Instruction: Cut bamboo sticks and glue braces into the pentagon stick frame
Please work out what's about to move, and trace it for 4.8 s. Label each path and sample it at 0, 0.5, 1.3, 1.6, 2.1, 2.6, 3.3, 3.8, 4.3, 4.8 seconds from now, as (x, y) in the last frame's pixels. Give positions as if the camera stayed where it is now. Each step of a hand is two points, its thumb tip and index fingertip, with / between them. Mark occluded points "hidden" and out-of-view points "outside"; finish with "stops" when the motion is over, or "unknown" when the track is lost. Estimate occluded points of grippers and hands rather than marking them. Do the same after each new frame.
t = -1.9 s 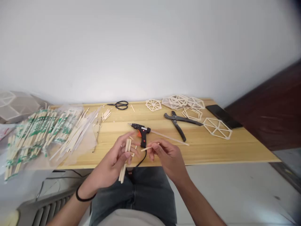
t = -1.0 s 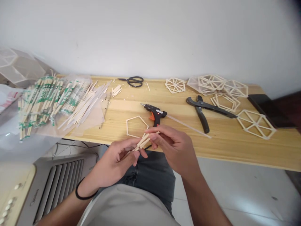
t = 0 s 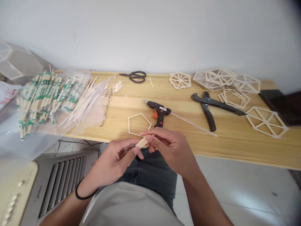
dark gray pipe cutter: (209, 104) (209, 104) (209, 104) (209, 104) (209, 104) (210, 101) (213, 91) (149, 151) (136, 134) (128, 87)
bundle of long bamboo sticks: (135, 148) (137, 146) (136, 145) (133, 149) (138, 143) (135, 141) (127, 142) (129, 152) (122, 141) (107, 128)
single short bamboo stick: (146, 141) (146, 139) (146, 139) (145, 139) (145, 139) (139, 138) (135, 138) (138, 149) hidden hidden
left hand: (141, 147)/(148, 149) (140, 146)/(151, 146) (140, 145)/(150, 144) (138, 142)/(148, 142) (143, 145)/(145, 156) (139, 141)/(137, 154) (132, 140)/(131, 154) (133, 152)/(135, 162) (126, 139)/(129, 150) (114, 124)/(119, 129)
right hand: (145, 135)/(140, 139) (144, 132)/(141, 137) (143, 132)/(139, 138) (143, 132)/(140, 138) (141, 135)/(138, 141) (211, 105)/(222, 95) (213, 101)/(218, 94) (168, 152)/(150, 133) (151, 141)/(146, 134) (130, 96)/(133, 101)

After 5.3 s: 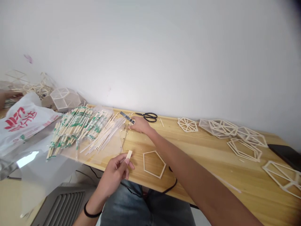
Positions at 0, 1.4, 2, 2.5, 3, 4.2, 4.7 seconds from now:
dark gray pipe cutter: (128, 118) (155, 136) (166, 139) (179, 126) (184, 110) (182, 116) (181, 117)
bundle of long bamboo sticks: (127, 159) (138, 156) (147, 155) (138, 140) (137, 153) stops
small bunch of short bamboo pieces: hidden (140, 144) (148, 145) (162, 132) (165, 122) (167, 134) (167, 135)
left hand: (133, 157)/(134, 165) (142, 158)/(143, 161) (153, 154)/(152, 156) (141, 140)/(139, 135) (171, 127)/(168, 132) (171, 134)/(171, 138) (172, 134)/(169, 138)
right hand: (129, 126)/(131, 120) (143, 147)/(142, 150) (149, 147)/(148, 151) (160, 132)/(160, 136) (164, 121)/(165, 127) (168, 128)/(169, 129) (167, 128)/(168, 129)

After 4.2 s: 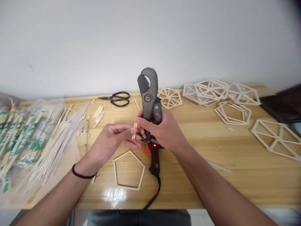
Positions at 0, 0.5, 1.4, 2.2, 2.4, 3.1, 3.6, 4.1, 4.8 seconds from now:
dark gray pipe cutter: (150, 99) (148, 101) (153, 99) (137, 116) (134, 115) (145, 103) (145, 102) (145, 103) (143, 106)
small bunch of short bamboo pieces: (135, 131) (135, 132) (134, 128) (128, 126) (128, 129) (132, 124) (133, 127) (134, 132) (135, 131)
left hand: (140, 129)/(141, 135) (141, 130)/(139, 134) (140, 130)/(140, 135) (132, 125)/(130, 132) (130, 123)/(128, 129) (134, 127)/(132, 126) (139, 130)/(136, 129) (142, 133)/(137, 132) (142, 131)/(138, 130)
right hand: (134, 120)/(137, 120) (133, 120)/(136, 121) (134, 119)/(135, 121) (135, 130)/(135, 131) (134, 131)/(132, 134) (130, 126)/(134, 114) (132, 123)/(134, 120) (133, 122)/(134, 119) (133, 124)/(134, 121)

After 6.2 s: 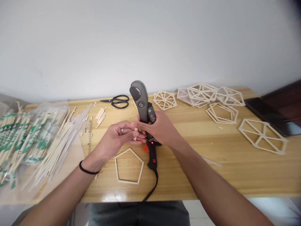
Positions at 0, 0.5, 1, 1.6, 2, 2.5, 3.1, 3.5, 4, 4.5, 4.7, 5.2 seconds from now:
dark gray pipe cutter: (142, 104) (143, 104) (142, 119) (134, 133) (133, 132) (152, 107) (149, 105) (142, 106) (146, 102) (146, 101) (149, 101) (159, 99)
small bunch of short bamboo pieces: (136, 132) (136, 131) (130, 134) (125, 143) (125, 145) (122, 127) (94, 112) (96, 119) (125, 123) (135, 129) (135, 130) (134, 131)
left hand: (143, 132)/(138, 131) (142, 131)/(138, 131) (134, 137)/(132, 137) (129, 142)/(128, 143) (127, 147)/(125, 144) (129, 127)/(126, 126) (95, 113)/(96, 116) (95, 124)/(98, 126) (131, 126)/(125, 128) (142, 130)/(139, 125) (142, 131)/(137, 129) (140, 133)/(139, 131)
right hand: (129, 124)/(139, 123) (131, 120)/(140, 123) (141, 120)/(139, 118) (144, 128)/(133, 125) (143, 129)/(141, 130) (145, 113)/(154, 120) (143, 111)/(152, 118) (141, 115)/(152, 119) (138, 115)/(137, 115) (135, 120)/(136, 120) (133, 120)/(137, 119) (142, 110)/(144, 115)

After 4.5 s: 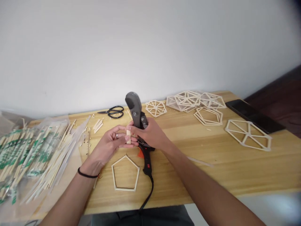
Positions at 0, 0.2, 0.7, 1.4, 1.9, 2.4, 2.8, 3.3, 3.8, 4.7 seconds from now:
dark gray pipe cutter: (136, 112) (138, 112) (146, 109) (131, 140) (130, 139) (140, 117) (134, 119) (128, 118) (129, 118) (140, 113)
small bunch of short bamboo pieces: (128, 136) (128, 137) (127, 138) (124, 143) (120, 149) (91, 122) (92, 123) (94, 124) (96, 125) (127, 136)
left hand: (133, 137)/(132, 133) (133, 138)/(130, 137) (131, 140)/(131, 139) (124, 149)/(126, 148) (121, 152)/(123, 150) (94, 124)/(94, 126) (94, 125)/(95, 127) (94, 127)/(95, 130) (99, 126)/(97, 130) (133, 135)/(133, 136)
right hand: (127, 129)/(129, 128) (126, 128)/(130, 128) (133, 119)/(136, 124) (135, 131)/(128, 131) (136, 134)/(135, 136) (138, 122)/(146, 125) (136, 124)/(143, 127) (135, 125)/(140, 127) (135, 124)/(140, 127) (126, 130)/(127, 128)

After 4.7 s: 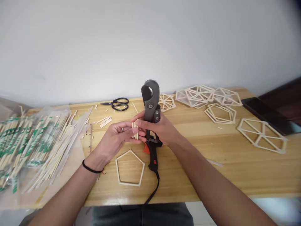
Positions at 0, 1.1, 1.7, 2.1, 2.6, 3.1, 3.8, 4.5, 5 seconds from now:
dark gray pipe cutter: (151, 105) (152, 104) (153, 104) (150, 106) (155, 102) (137, 134) (135, 133) (149, 112) (143, 114)
small bunch of short bamboo pieces: (135, 130) (136, 134) (136, 133) (135, 134) (134, 134) (131, 147) (128, 144) (94, 111) hidden
left hand: (142, 129)/(141, 130) (143, 133)/(142, 136) (142, 132)/(144, 133) (142, 132)/(143, 134) (141, 133)/(140, 137) (135, 148)/(136, 150) (132, 144)/(131, 146) (99, 112)/(99, 119) (97, 119)/(99, 124)
right hand: (134, 123)/(134, 121) (134, 128)/(137, 125) (134, 127)/(139, 123) (134, 127)/(136, 125) (138, 119)/(141, 122) (145, 132)/(134, 130) (144, 130)/(143, 132) (146, 116)/(152, 123) (144, 117)/(151, 122)

